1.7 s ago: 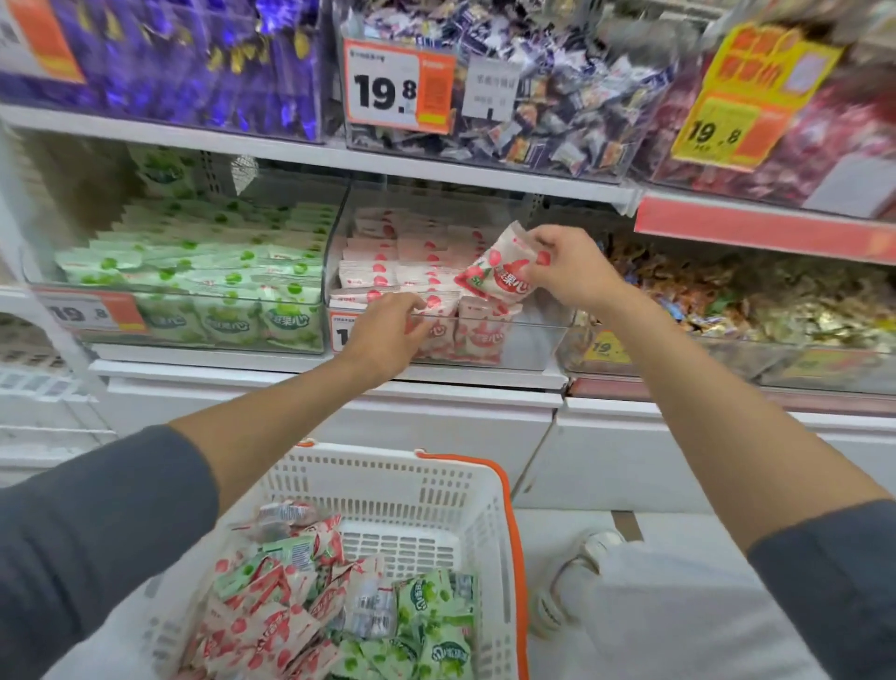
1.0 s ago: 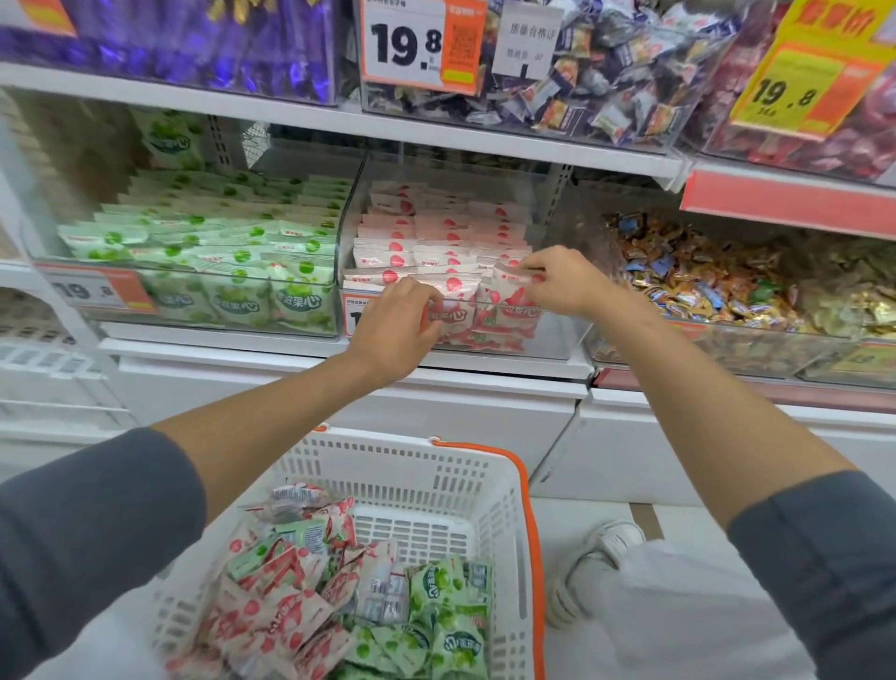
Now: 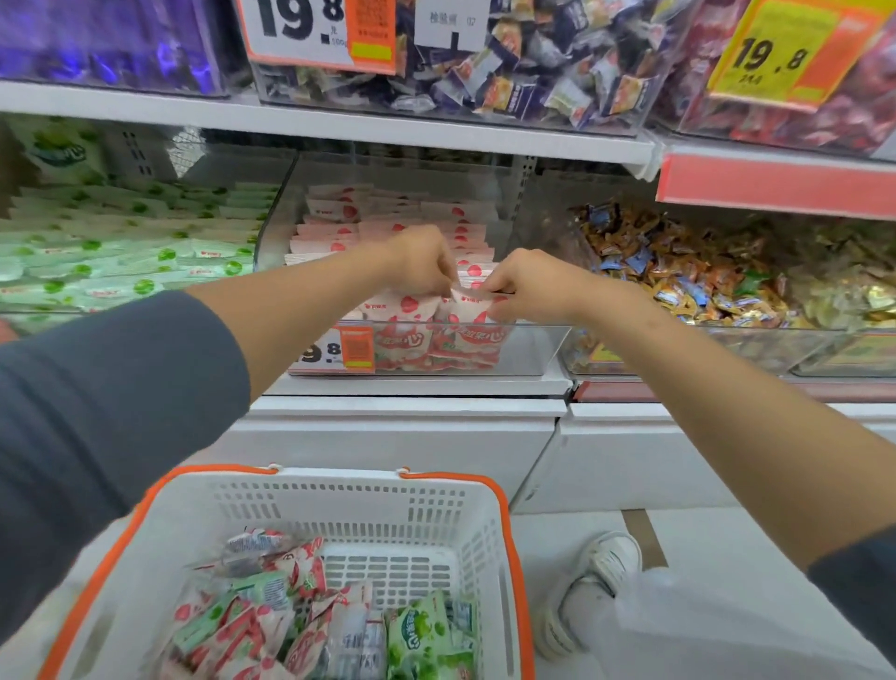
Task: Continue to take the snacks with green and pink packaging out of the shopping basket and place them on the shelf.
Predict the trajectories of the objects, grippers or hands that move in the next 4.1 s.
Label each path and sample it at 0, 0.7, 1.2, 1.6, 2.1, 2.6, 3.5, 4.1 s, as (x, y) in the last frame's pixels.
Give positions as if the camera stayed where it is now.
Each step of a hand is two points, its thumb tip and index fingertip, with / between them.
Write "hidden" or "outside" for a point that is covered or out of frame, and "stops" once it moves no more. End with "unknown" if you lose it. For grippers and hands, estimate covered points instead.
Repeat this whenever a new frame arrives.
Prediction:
left hand: (448, 289)/(455, 293) (474, 316)/(467, 319) (475, 304)/(453, 284) (471, 315)/(445, 264) (463, 243)/(427, 246) (448, 248)/(431, 212) (439, 312)/(431, 262) (297, 496)/(297, 493)
right hand: (499, 310)/(497, 315) (483, 321)/(472, 316) (495, 264)/(501, 278) (458, 252)/(446, 303) (516, 206)/(484, 256) (498, 181)/(456, 223) (451, 260)/(446, 311) (366, 511)/(355, 515)

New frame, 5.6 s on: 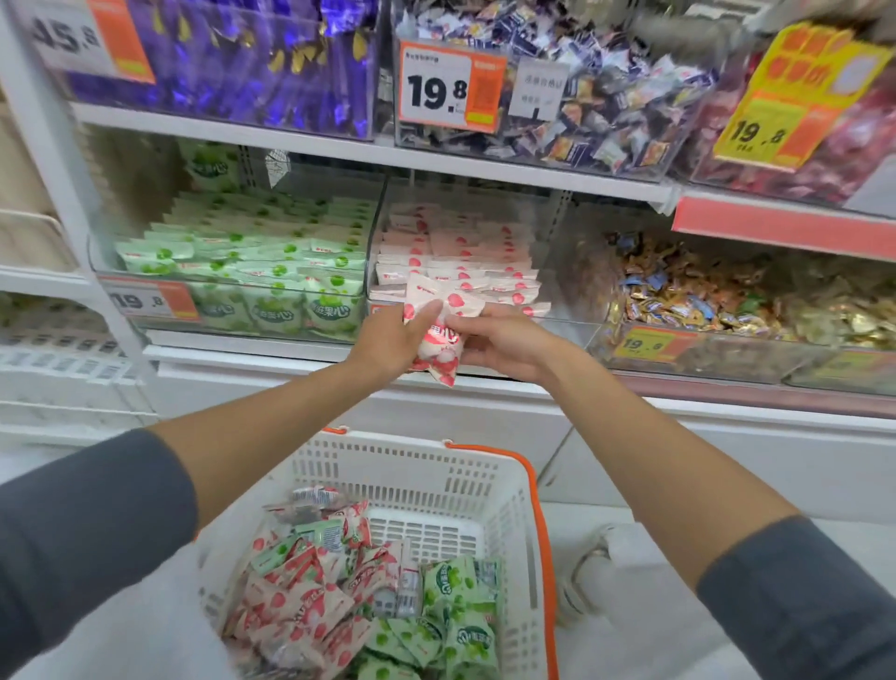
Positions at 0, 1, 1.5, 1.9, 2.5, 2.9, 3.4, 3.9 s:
pink snack packet: (438, 328) (551, 219) (531, 240) (539, 244) (533, 247) (526, 250) stops
pink snack packet: hidden hidden hidden hidden hidden hidden (359, 572) (423, 395)
left hand: (438, 303)/(413, 344) (519, 247)/(510, 229) (517, 245)/(510, 226) (517, 246)/(510, 227) (507, 236)/(504, 234) (398, 387)/(394, 384) (331, 500)/(326, 500) (422, 433)/(424, 419)
right hand: (445, 327)/(440, 334) (555, 225)/(552, 195) (536, 248)/(534, 240) (553, 227)/(549, 226) (528, 226)/(523, 241) (432, 369)/(426, 370) (386, 565)/(383, 576) (443, 367)/(437, 351)

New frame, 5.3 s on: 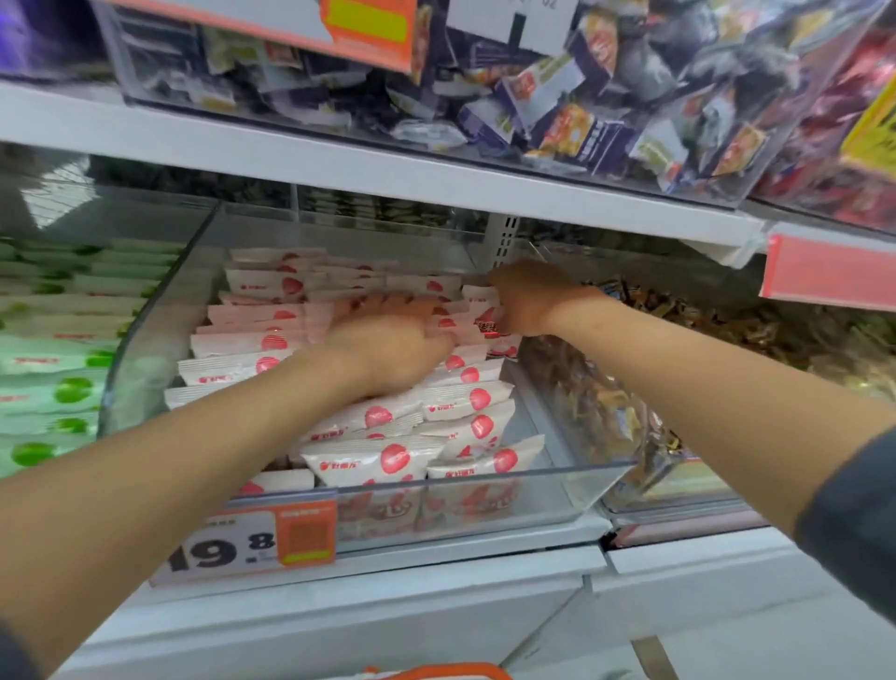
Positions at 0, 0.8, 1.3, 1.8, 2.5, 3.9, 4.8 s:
pink snack packet: (490, 315) (488, 317) (488, 313) (505, 331) hidden hidden hidden
pink snack packet: hidden hidden hidden hidden hidden (531, 292) (496, 324)
left hand: (451, 330)/(442, 301) (464, 292)/(460, 294) (459, 282)/(457, 286) (346, 437)/(333, 425) outside (487, 315)/(446, 320) (455, 341)/(424, 318)
right hand: (503, 316)/(492, 291) (496, 316)/(503, 296) (508, 276)/(502, 277) (398, 417)/(379, 410) outside (549, 301)/(577, 309) (507, 320)/(488, 294)

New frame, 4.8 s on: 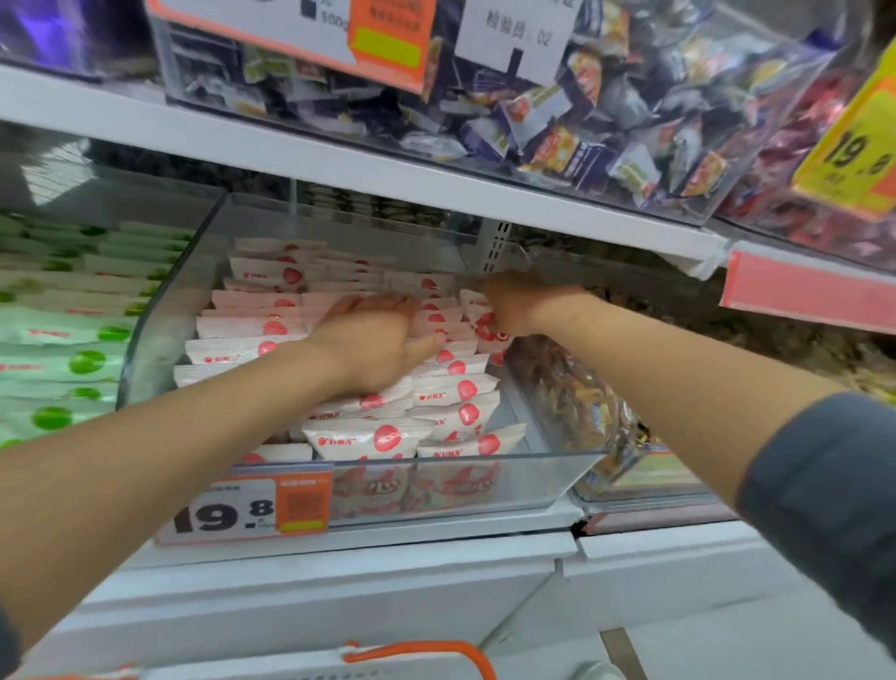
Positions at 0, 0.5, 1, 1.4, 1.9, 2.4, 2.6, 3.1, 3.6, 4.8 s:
pink snack packet: (484, 322) (477, 324) (482, 324) (466, 306) (488, 316) stops
left hand: (446, 335)/(417, 313) (464, 291)/(460, 290) (462, 292)/(460, 290) (437, 303)/(437, 302) outside outside outside outside outside outside
right hand: (496, 319)/(479, 294) (496, 309)/(470, 292) (487, 301)/(488, 301) (481, 306)/(469, 296) outside outside outside outside outside outside

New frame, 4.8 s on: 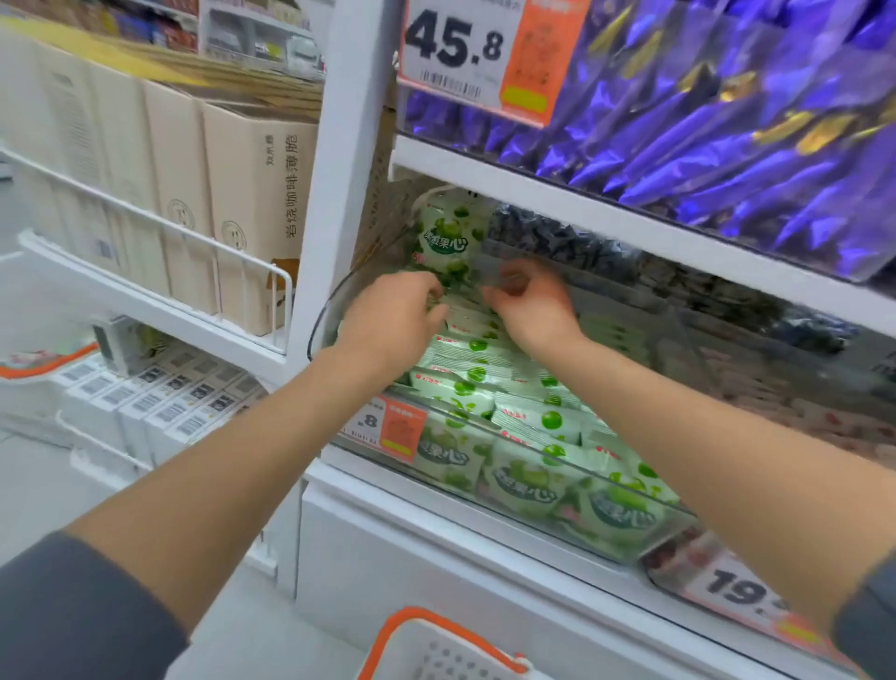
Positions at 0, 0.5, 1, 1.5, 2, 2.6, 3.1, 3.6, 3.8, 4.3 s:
green snack packet: hidden hidden outside outside outside (653, 408) (454, 239) (446, 239) (445, 238) (468, 255)
left hand: (443, 300)/(439, 299) outside outside outside outside (581, 413)/(539, 379) (416, 341)/(402, 371) (413, 343)/(402, 373) (417, 344)/(404, 369) (515, 554)/(508, 555)
right hand: (483, 289)/(493, 276) (632, 678)/(617, 671) outside outside outside (648, 444)/(656, 451) (466, 251)/(484, 253) (467, 246)/(477, 244) (465, 248)/(468, 268) (587, 520)/(564, 509)

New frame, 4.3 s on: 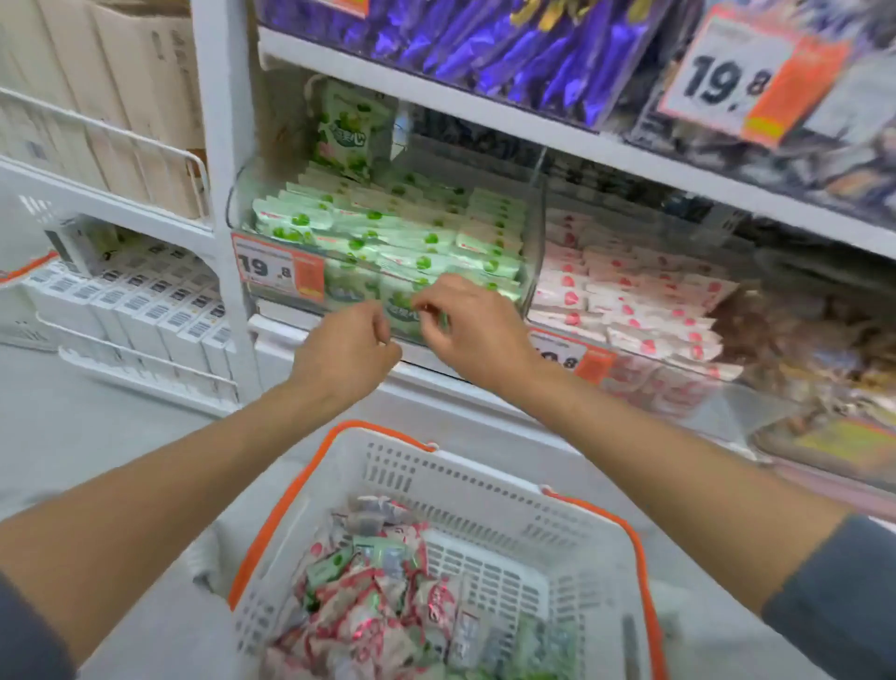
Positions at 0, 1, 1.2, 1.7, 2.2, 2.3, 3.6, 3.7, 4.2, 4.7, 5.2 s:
green snack packet: hidden outside (518, 597) (503, 436) (475, 374) (461, 342) (339, 136) (340, 139) (338, 157) (338, 157) hidden
left hand: (389, 346)/(381, 344) (463, 548)/(462, 546) (482, 511)/(454, 524) (487, 382)/(480, 415) (443, 312)/(434, 365) (432, 280)/(419, 335) (306, 208)/(313, 229) (305, 209)/(313, 231) (322, 223)/(321, 217) (448, 484)/(437, 496) (453, 546)/(448, 549)
right hand: (426, 313)/(415, 311) outside/(508, 674) (508, 597)/(517, 576) (527, 391)/(519, 442) (491, 345)/(477, 376) (461, 332)/(465, 350) (360, 155)/(384, 139) (366, 155)/(377, 156) (381, 170)/(383, 155) (491, 505)/(478, 504) (531, 657)/(520, 608)

